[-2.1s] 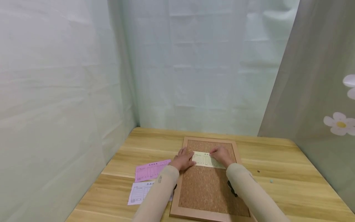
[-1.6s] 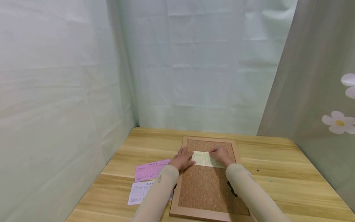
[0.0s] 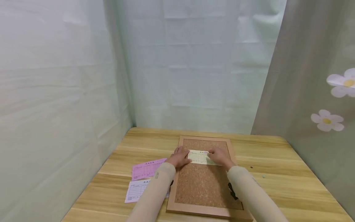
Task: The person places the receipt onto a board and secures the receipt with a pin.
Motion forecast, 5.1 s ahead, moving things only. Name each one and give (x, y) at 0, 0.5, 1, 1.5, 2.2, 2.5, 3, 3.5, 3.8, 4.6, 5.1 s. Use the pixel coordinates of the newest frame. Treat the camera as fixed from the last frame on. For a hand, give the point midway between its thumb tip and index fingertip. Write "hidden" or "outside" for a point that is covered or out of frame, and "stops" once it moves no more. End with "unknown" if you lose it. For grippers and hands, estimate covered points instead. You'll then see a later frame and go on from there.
left hand: (184, 156) (184, 156) (175, 153) (166, 150) (150, 148) (143, 149) (135, 154) (128, 160) (128, 162) (126, 167) (126, 168)
right hand: (203, 154) (215, 153) (224, 158) (224, 165) (224, 168) stops

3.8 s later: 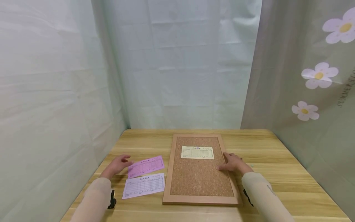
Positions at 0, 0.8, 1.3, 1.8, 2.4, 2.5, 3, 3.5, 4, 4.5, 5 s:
pink receipt: (146, 166) (146, 166) (146, 166) (145, 166) (146, 164) (146, 164) (146, 164) (145, 164) (145, 163) (145, 160) (147, 153)
left hand: (124, 160) (123, 165) (123, 166) (123, 167) (124, 168) (124, 169) (124, 169) (123, 167) (124, 163) (125, 157) (128, 149)

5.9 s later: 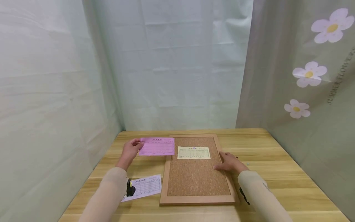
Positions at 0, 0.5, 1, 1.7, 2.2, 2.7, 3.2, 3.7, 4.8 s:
pink receipt: (157, 146) (166, 147) (175, 148) (183, 151) (187, 153) (191, 155) (193, 158) (195, 161) (194, 167)
left hand: (137, 143) (146, 143) (155, 144) (163, 146) (167, 148) (171, 151) (173, 153) (174, 157) (170, 159)
right hand: (212, 160) (211, 160) (211, 160) (211, 159) (211, 159) (212, 159) (209, 155) (203, 160) (202, 167)

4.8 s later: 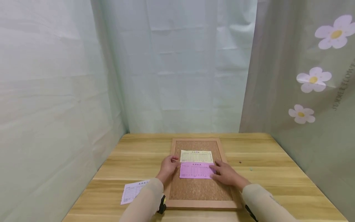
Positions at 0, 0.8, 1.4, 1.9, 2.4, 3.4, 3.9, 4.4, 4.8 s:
left hand: (173, 162) (178, 168) stops
right hand: (205, 171) (205, 172) (205, 172) (205, 172) (207, 173) (222, 163) (239, 159) (245, 162) (246, 166)

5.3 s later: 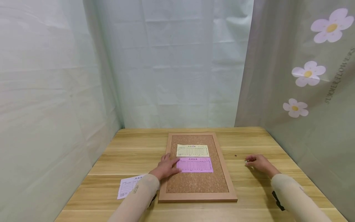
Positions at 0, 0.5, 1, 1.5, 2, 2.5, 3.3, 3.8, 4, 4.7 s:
teal push pin: (246, 163) (246, 163) (246, 162) (246, 161) (246, 161) (246, 161) (244, 160) (241, 158) (240, 158) (238, 155)
right hand: (241, 162) (240, 163) (241, 163) (241, 163) (240, 163) (241, 163) (240, 161) (237, 160) (236, 159) (234, 156)

